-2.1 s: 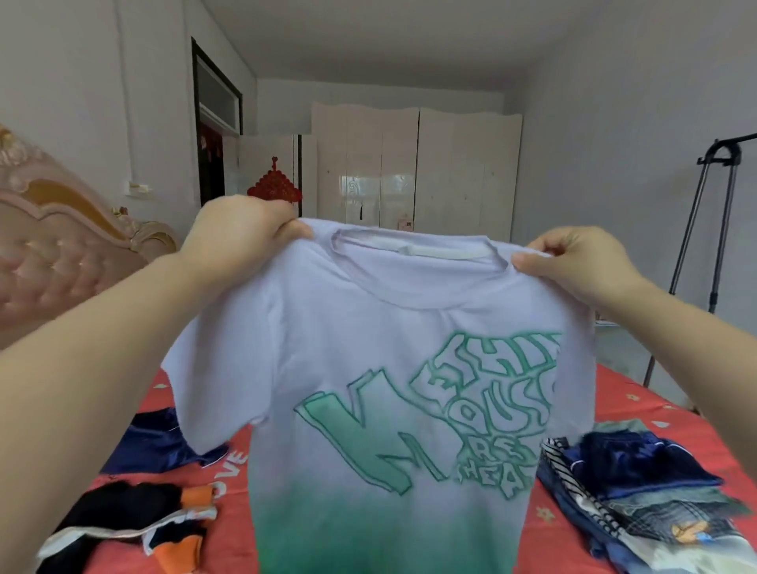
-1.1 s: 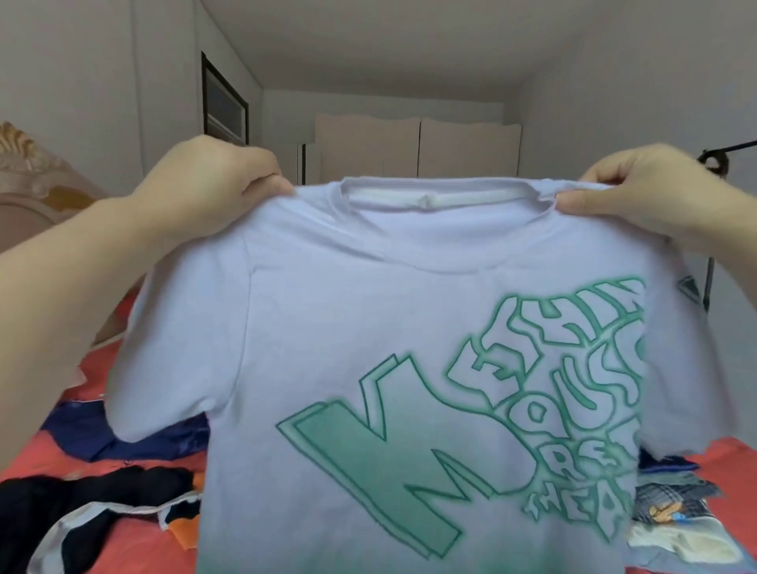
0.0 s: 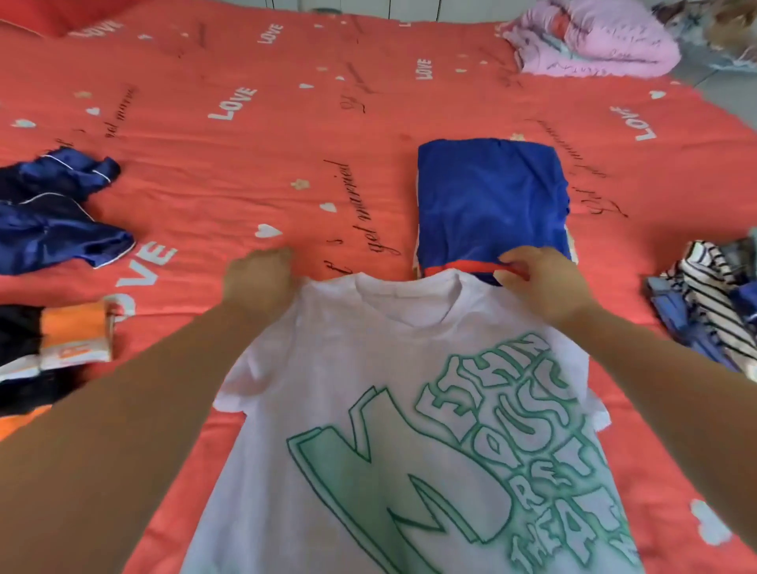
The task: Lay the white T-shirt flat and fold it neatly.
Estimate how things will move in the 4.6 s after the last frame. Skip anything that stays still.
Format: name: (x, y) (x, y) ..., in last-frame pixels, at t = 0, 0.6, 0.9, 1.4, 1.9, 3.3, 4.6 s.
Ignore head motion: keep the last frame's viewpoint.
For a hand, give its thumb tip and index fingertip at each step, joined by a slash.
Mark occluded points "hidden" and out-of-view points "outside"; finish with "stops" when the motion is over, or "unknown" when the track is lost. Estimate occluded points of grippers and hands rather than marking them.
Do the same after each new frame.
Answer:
white and green T-shirt: (408, 485) (413, 495) (411, 500) (417, 508) (406, 520) (407, 515) (390, 497)
left hand: (291, 271)/(284, 253) (243, 326)/(247, 336) (219, 346)/(189, 324) (444, 442)/(428, 379) (294, 382)/(283, 353) (365, 349)/(377, 320) (282, 296)/(285, 290)
right hand: (495, 269)/(496, 265) (555, 354)/(560, 361) (593, 361)/(604, 368) (626, 351)/(629, 332) (484, 407)/(463, 379) (463, 384)/(455, 353) (389, 429)/(388, 433)

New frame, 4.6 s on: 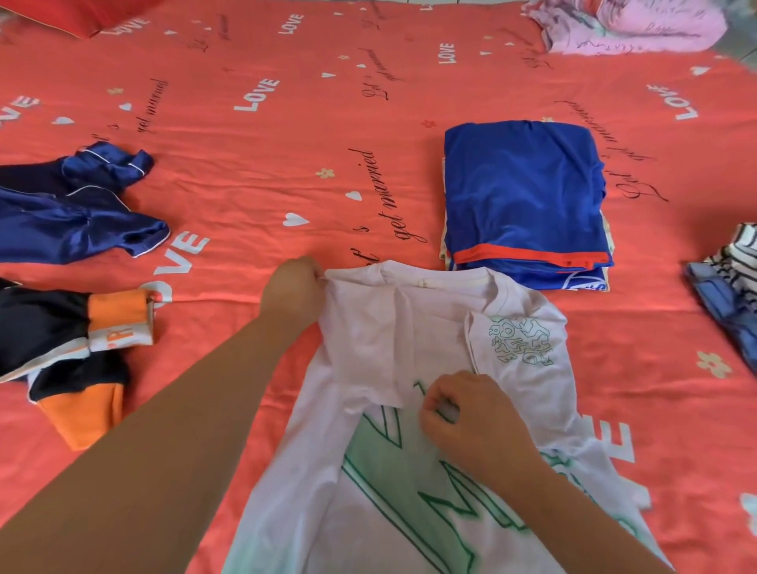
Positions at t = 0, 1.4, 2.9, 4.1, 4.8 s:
white and green T-shirt: (420, 479) (449, 472) outside (443, 483) (444, 501)
left hand: (311, 279)/(314, 274) (346, 264)/(351, 241) (308, 379)/(290, 372) (285, 430)/(271, 407) (239, 514)/(212, 451)
right hand: (422, 411)/(421, 416) (575, 295)/(581, 292) (634, 409)/(642, 397) (633, 460)/(629, 474) outside/(669, 535)

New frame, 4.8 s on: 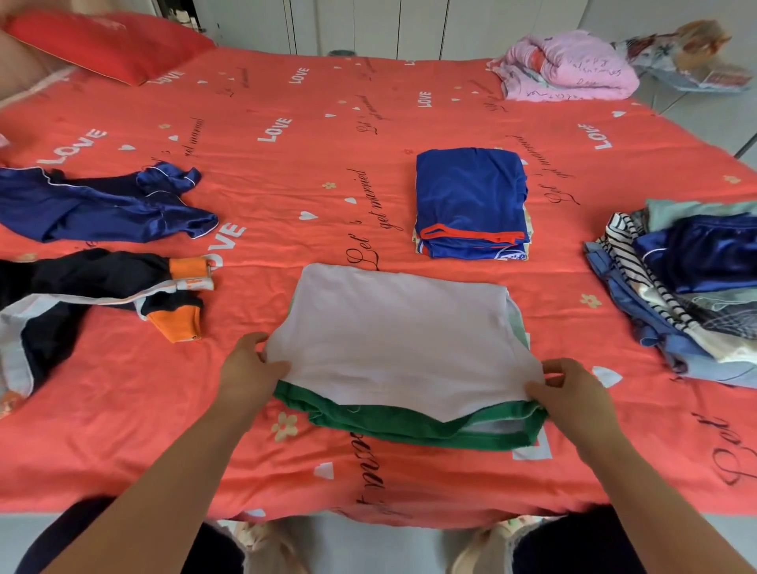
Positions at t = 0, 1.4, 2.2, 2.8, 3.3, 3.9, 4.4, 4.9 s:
white and green T-shirt: (405, 357) (361, 335) (323, 353) (335, 350) (356, 350) (482, 247) (479, 188) (478, 203)
left hand: (282, 367)/(263, 338) (401, 339)/(414, 291) (238, 418)/(245, 390) (328, 337)/(304, 301) (329, 329)/(314, 291) (446, 210)/(422, 175) (466, 176)/(439, 156) (472, 193)/(459, 165)
right hand: (531, 390)/(534, 372) (447, 254)/(436, 243) (365, 386)/(359, 363) (374, 352)/(385, 325) (403, 331)/(398, 304) (525, 213)/(525, 188) (501, 181)/(507, 166) (493, 154)/(497, 156)

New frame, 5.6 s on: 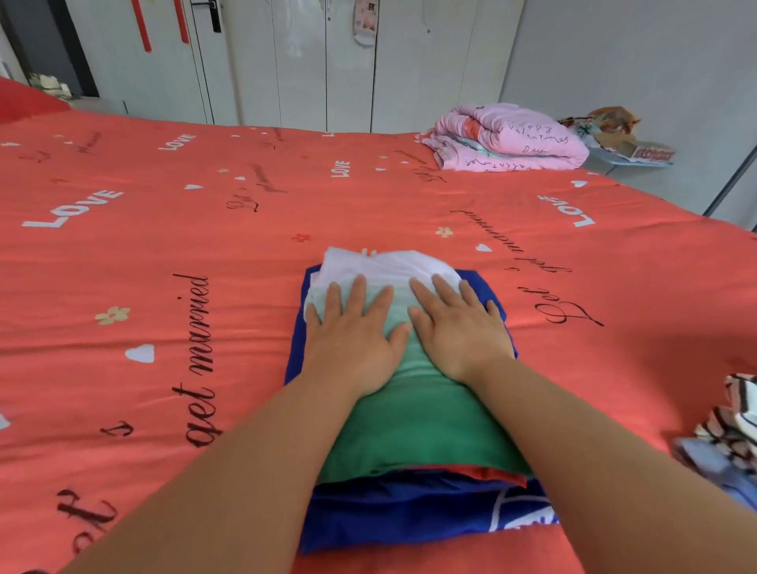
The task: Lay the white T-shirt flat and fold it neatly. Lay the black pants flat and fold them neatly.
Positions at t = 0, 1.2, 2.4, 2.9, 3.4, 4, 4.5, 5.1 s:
white and green T-shirt: (412, 376) (406, 346) stops

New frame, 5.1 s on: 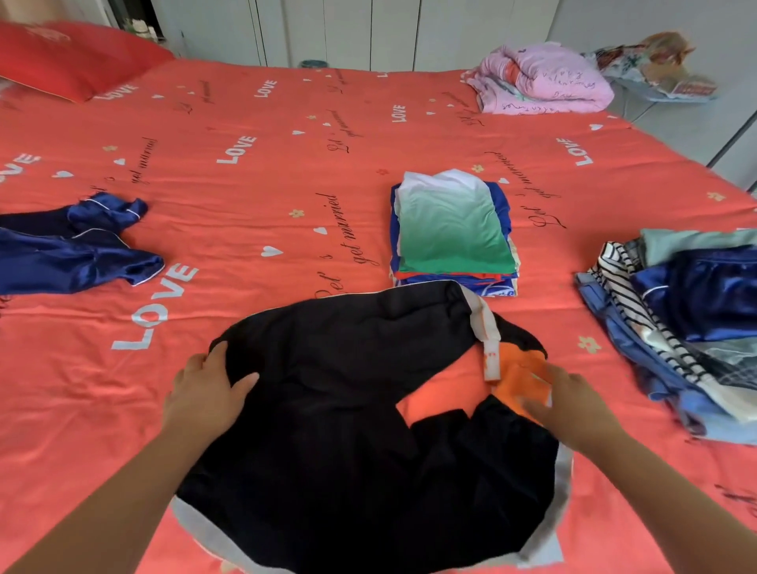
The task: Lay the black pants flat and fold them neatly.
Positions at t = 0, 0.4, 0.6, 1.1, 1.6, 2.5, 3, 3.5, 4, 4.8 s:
black pants with orange cuffs: (355, 426) (373, 460) (376, 476) (379, 472) (382, 457) (391, 426) (441, 462) (461, 482) (479, 503) (468, 500)
left hand: (253, 373)/(220, 342) (221, 432)/(189, 438) (179, 435)/(154, 427) (365, 490)/(351, 437) (464, 445)/(456, 392) (453, 402)/(444, 371) (426, 353)/(435, 343) outside/(477, 506) outside/(467, 518) (279, 431)/(302, 420)
right hand: (517, 402)/(539, 368) (619, 417)/(630, 423) (652, 441)/(664, 448) (528, 432)/(521, 394) (625, 425)/(650, 419) (513, 355)/(509, 342) (661, 404)/(628, 379) (692, 467)/(684, 430) (731, 477)/(722, 447) (357, 488)/(372, 421)

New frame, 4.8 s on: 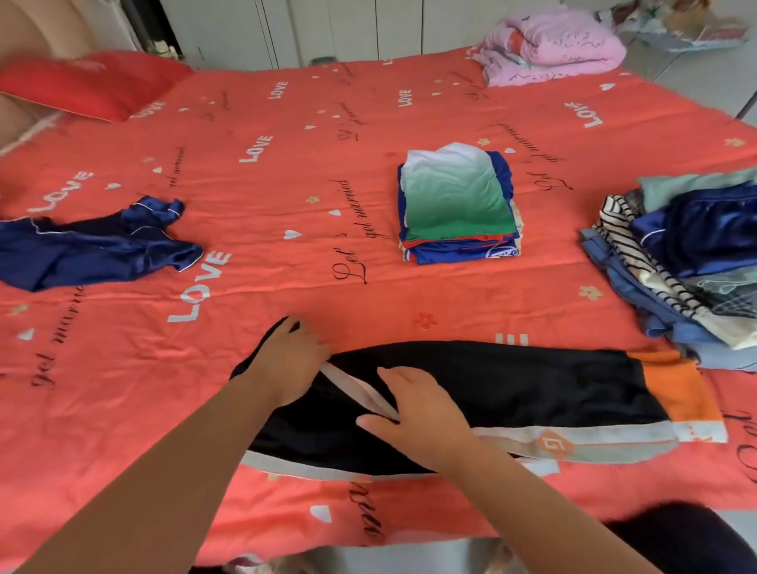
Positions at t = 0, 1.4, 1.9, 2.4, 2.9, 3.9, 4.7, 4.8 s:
black pants with orange cuffs: (450, 402) (373, 405) (440, 410) (463, 396) (585, 379) (560, 390) (543, 363) (523, 363)
left hand: (301, 374)/(319, 364) (178, 380)/(154, 377) (350, 366)/(338, 352) (382, 361)/(364, 347) (572, 351)/(550, 320) (569, 374)/(538, 323) (487, 339)/(468, 301) (451, 309)/(427, 270)
right hand: (364, 407)/(376, 359) (333, 436)/(333, 405) (504, 374)/(498, 356) (476, 408)/(464, 382) (721, 410)/(697, 393) (579, 331)/(563, 309) (586, 378)/(593, 377) (552, 407)/(559, 408)

